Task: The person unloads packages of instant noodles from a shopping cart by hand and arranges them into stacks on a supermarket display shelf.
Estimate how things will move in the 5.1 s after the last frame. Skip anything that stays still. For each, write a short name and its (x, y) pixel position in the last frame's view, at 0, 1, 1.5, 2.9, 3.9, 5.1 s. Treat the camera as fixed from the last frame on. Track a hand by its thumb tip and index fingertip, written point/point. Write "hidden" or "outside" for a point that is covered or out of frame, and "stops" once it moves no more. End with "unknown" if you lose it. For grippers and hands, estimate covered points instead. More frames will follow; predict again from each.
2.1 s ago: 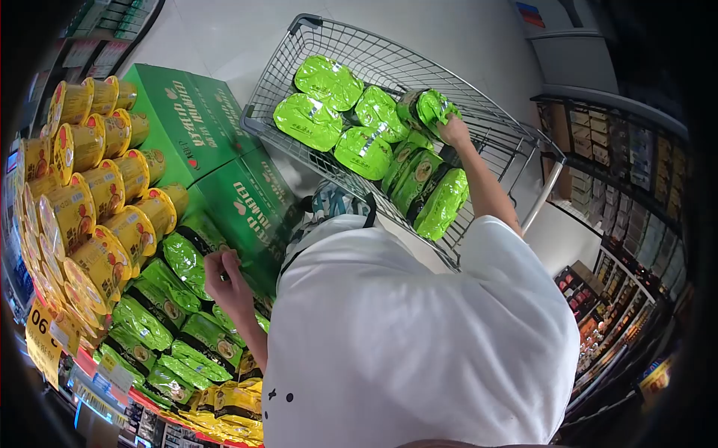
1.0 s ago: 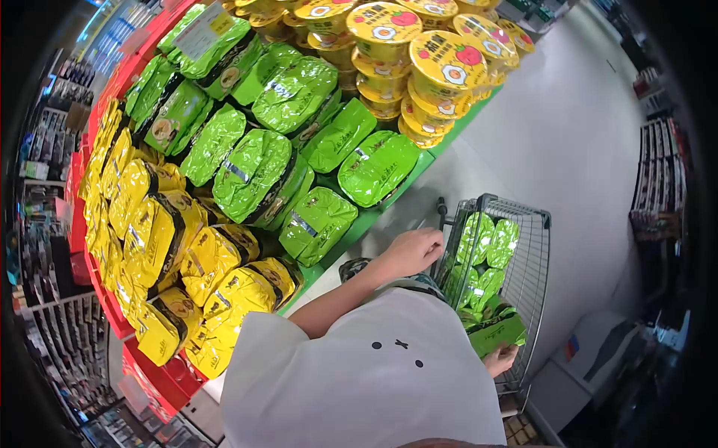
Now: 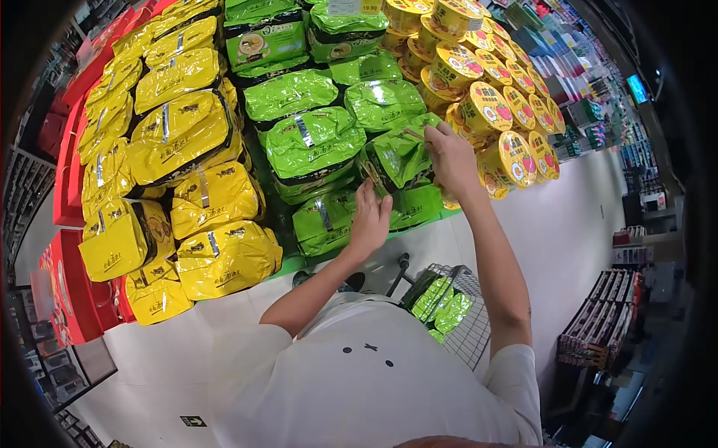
green instant noodle multipack: (402, 155) (422, 142) (409, 150) stops
left hand: (388, 196)/(369, 180) (411, 154)/(424, 125) (393, 139)/(395, 137) (404, 155)/(398, 122) (451, 210)/(442, 201) (433, 287)/(432, 279)
right hand: (429, 143)/(433, 141) (424, 161)/(414, 139) (437, 134)/(431, 127) (404, 138)/(414, 115) (437, 363)/(437, 364) (434, 389)/(434, 387)

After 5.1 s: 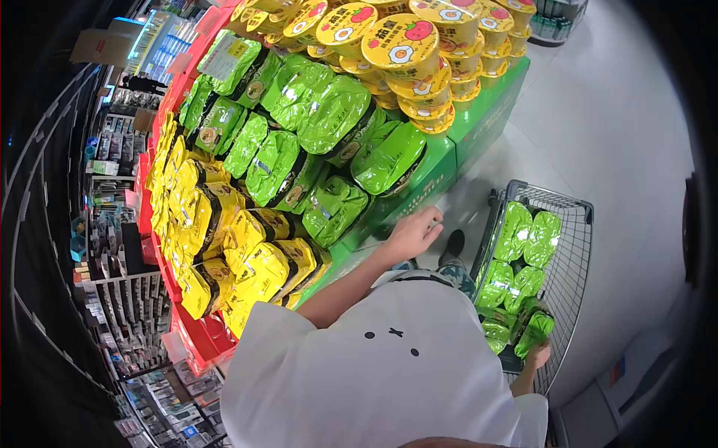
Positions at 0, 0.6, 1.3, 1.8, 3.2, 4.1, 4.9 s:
green instant noodle multipack: (533, 329) (538, 322) (287, 241) (302, 211) (295, 209) (311, 193) (308, 202)
left hand: (440, 229)/(438, 221) (440, 252)/(441, 245) (362, 244)/(373, 233) (339, 217)/(344, 211) (309, 235)/(289, 220) (304, 205)/(287, 189) (362, 229)/(364, 217)
right hand: (543, 341)/(544, 338) (553, 341)/(555, 350) (287, 229)/(281, 227) (270, 212)/(266, 211) (306, 208)/(282, 185) (308, 201)/(295, 177) (517, 335)/(523, 337)

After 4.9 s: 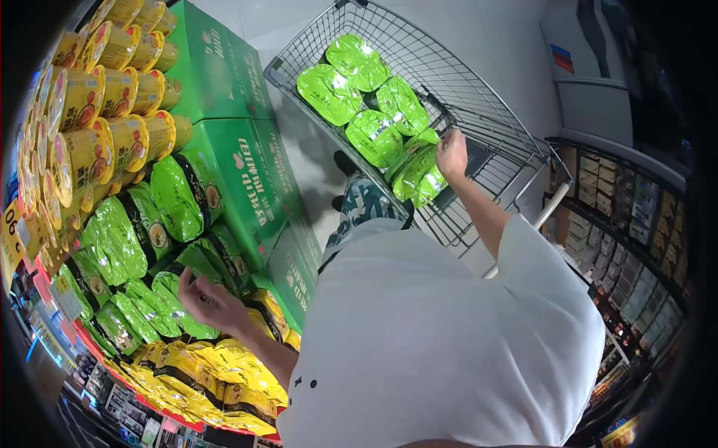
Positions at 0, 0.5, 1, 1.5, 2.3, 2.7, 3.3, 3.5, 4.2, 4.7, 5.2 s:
green instant noodle multipack: (420, 174) (422, 166) (430, 159) (337, 172) (150, 239) (151, 235) (151, 227) (153, 227) (152, 227) (151, 217) (151, 217)
left hand: (196, 280)/(190, 271) (260, 234)/(258, 222) (252, 253)/(247, 247) (248, 219)/(242, 204) (181, 258)/(180, 249) (192, 253)/(187, 251) (163, 223)/(134, 237) (163, 224)/(135, 237) (161, 227)/(134, 236) (162, 244)/(142, 241) (232, 223)/(228, 214)
right hand: (442, 140)/(449, 135) (413, 179)/(424, 191) (436, 166)/(442, 170) (374, 172)/(389, 169) (128, 233)/(125, 228) (137, 223)/(131, 220) (139, 230)/(117, 223) (140, 231)/(118, 223) (138, 231)/(117, 227) (401, 132)/(404, 131) (366, 142)/(378, 126)

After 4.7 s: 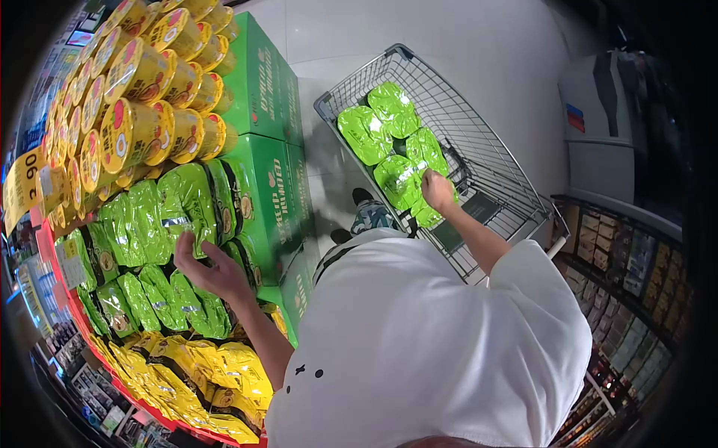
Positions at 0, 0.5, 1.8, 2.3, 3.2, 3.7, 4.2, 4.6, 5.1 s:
green instant noodle multipack: (397, 180) (396, 177) (418, 162) (177, 305) (124, 334) (126, 325) (128, 315) stops
left hand: (207, 236)/(187, 228) (275, 232)/(274, 223) (303, 222)/(299, 212) (237, 302)/(228, 242) (181, 337)/(175, 315) (178, 340)/(173, 320) (180, 335)/(175, 316) (183, 335)/(178, 315) (184, 330)/(180, 311)
right hand: (424, 179)/(427, 179) (391, 183)/(403, 171) (445, 146)/(452, 142) (133, 353)/(134, 320) (97, 335)/(97, 335) (100, 329)/(100, 331) (122, 320)/(114, 323) (130, 339)/(116, 326) (136, 329)/(120, 330)

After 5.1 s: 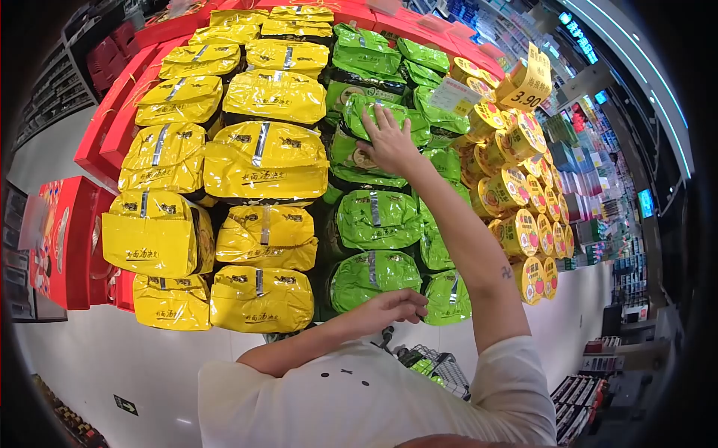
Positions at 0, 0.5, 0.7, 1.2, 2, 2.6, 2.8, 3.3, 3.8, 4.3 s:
green instant noodle multipack: hidden hidden hidden hidden hidden hidden hidden hidden (418, 420) (396, 412)
left hand: (415, 308)/(426, 303) (412, 309)/(423, 305) (414, 315)/(424, 309) (413, 327)/(425, 325) (409, 325)/(421, 320) (411, 329)/(421, 324) (410, 330)/(420, 324) (408, 330)/(419, 322) (441, 369)/(437, 369) (426, 381)/(422, 383)
right hand: (358, 143)/(365, 109) (361, 155)/(364, 122) (362, 152)/(370, 114) (346, 156)/(349, 111) (377, 174)/(377, 119) (376, 162)/(382, 118) (377, 162)/(383, 117) (449, 299)/(453, 276) (453, 414)/(449, 413) (385, 413)/(388, 419)

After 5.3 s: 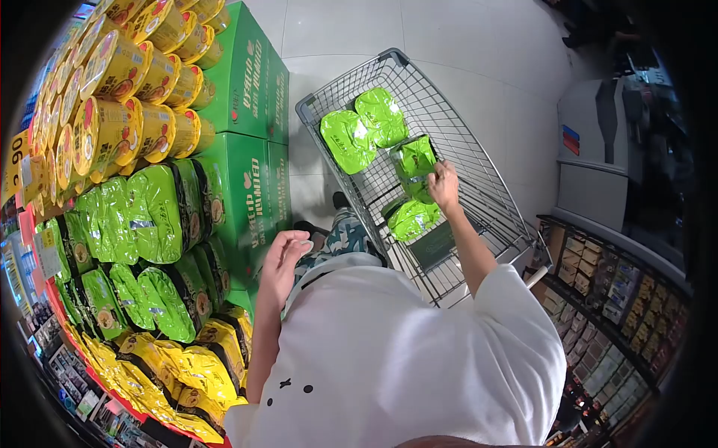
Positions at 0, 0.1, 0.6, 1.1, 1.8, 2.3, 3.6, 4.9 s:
green instant noodle multipack: (415, 166) (425, 170) (367, 213) (182, 329) (144, 378) (68, 306) (68, 270) (58, 264)
left hand: (299, 242)/(305, 236) (307, 237)/(311, 231) (296, 196)/(346, 185) (182, 283)/(199, 247) (139, 333)/(132, 309) (146, 342)/(162, 316) (137, 350)/(143, 316) (160, 325)/(183, 288)
right hand: (433, 174)/(437, 173) (445, 173)/(448, 175) (468, 206)/(463, 210) (174, 363)/(193, 362) (102, 389)/(99, 392) (45, 299)/(42, 297) (60, 273)/(47, 276) (246, 220)/(244, 219)

